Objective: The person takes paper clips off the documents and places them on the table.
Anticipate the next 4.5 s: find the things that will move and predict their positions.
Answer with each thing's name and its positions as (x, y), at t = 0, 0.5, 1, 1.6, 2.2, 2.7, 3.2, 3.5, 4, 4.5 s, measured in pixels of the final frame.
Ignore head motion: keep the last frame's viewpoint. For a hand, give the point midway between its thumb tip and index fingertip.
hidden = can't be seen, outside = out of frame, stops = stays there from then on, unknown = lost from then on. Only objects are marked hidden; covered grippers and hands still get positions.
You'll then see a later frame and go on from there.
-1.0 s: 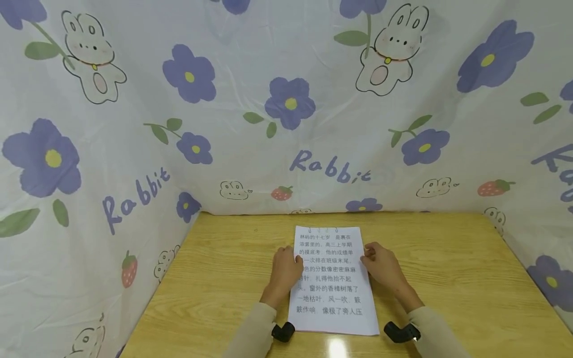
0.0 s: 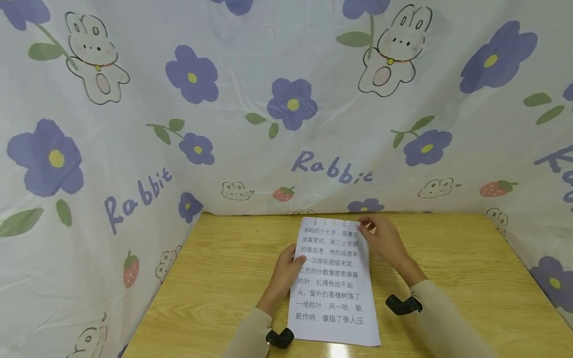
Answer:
stack of printed documents: (332, 277) (335, 279) (339, 267) (340, 269) (341, 272) (342, 275) stops
green paper clip: (345, 223) (345, 219) (342, 208) (345, 208) (348, 211) (354, 214) stops
yellow paper clip: (335, 222) (334, 219) (331, 209) (333, 209) (335, 212) (341, 214) stops
left hand: (298, 247) (298, 248) (297, 241) (300, 233) (301, 234) (304, 235) stops
right hand: (349, 223) (351, 213) (353, 218) (356, 221) (357, 205) (348, 206) (343, 213) stops

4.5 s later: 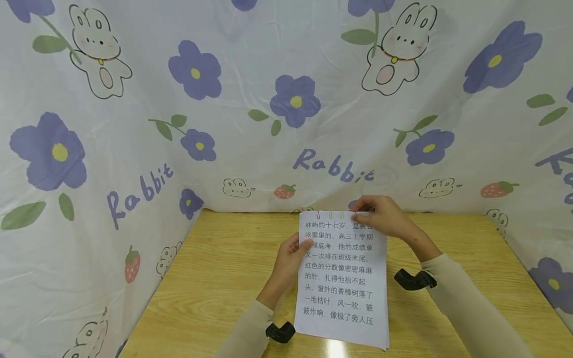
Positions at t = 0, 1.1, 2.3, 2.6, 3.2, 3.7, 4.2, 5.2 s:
green paper clip: (355, 214) (355, 212) (356, 210) (363, 203) (364, 201) (382, 192) (401, 195) (431, 215)
yellow paper clip: (342, 215) (342, 213) (341, 212) (332, 216) stops
right hand: (343, 214) (342, 214) (346, 210) (355, 202) (358, 197) (372, 191) (395, 191) (420, 209)

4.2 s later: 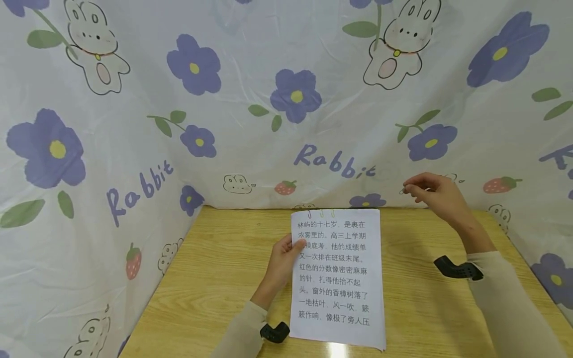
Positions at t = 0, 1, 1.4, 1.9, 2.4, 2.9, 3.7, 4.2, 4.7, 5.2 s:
green paper clip: (403, 191) (433, 212) (435, 218) (433, 229) (436, 241) (433, 246) stops
right hand: (396, 187) (422, 205) (424, 211) (423, 221) (425, 232) (426, 239) (426, 239) (425, 236) (415, 223) (403, 211)

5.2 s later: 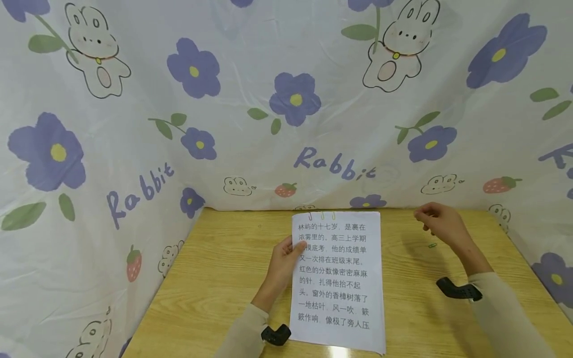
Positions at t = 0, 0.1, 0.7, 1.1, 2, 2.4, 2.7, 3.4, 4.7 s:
yellow paper clip: (334, 216) (334, 216) (336, 217) (337, 219) (341, 219) (341, 217) (342, 216) (342, 219) (346, 216)
right hand: (403, 212) (401, 209) (383, 200) (366, 198) (335, 207) (328, 218) (328, 219) (329, 223) (334, 219)

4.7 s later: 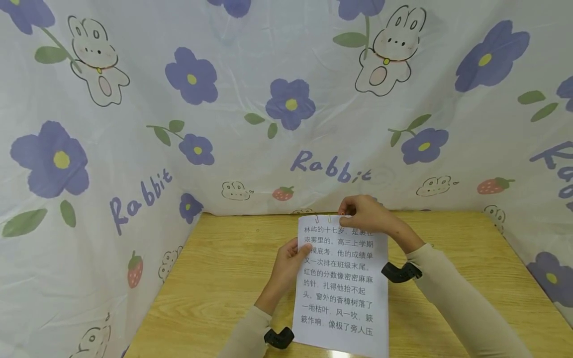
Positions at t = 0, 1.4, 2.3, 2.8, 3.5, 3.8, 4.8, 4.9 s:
yellow paper clip: (343, 215) (343, 213) (349, 208) (361, 205) (368, 199) (373, 199) (390, 200) (392, 200)
right hand: (331, 218) (335, 211) (340, 205) (350, 200) (360, 196) (364, 196) (380, 195) (381, 195)

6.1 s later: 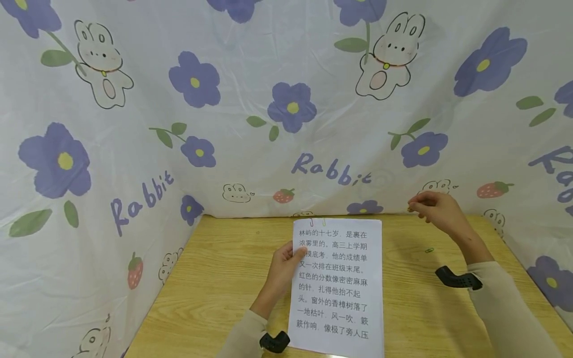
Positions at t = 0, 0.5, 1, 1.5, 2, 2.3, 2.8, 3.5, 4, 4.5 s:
yellow paper clip: (409, 209) (416, 214) (421, 218) (424, 224) (421, 231) (420, 236) (414, 246) stops
right hand: (399, 203) (405, 207) (410, 211) (412, 216) (409, 225) (408, 230) (404, 241) (401, 243) (401, 239) (391, 228)

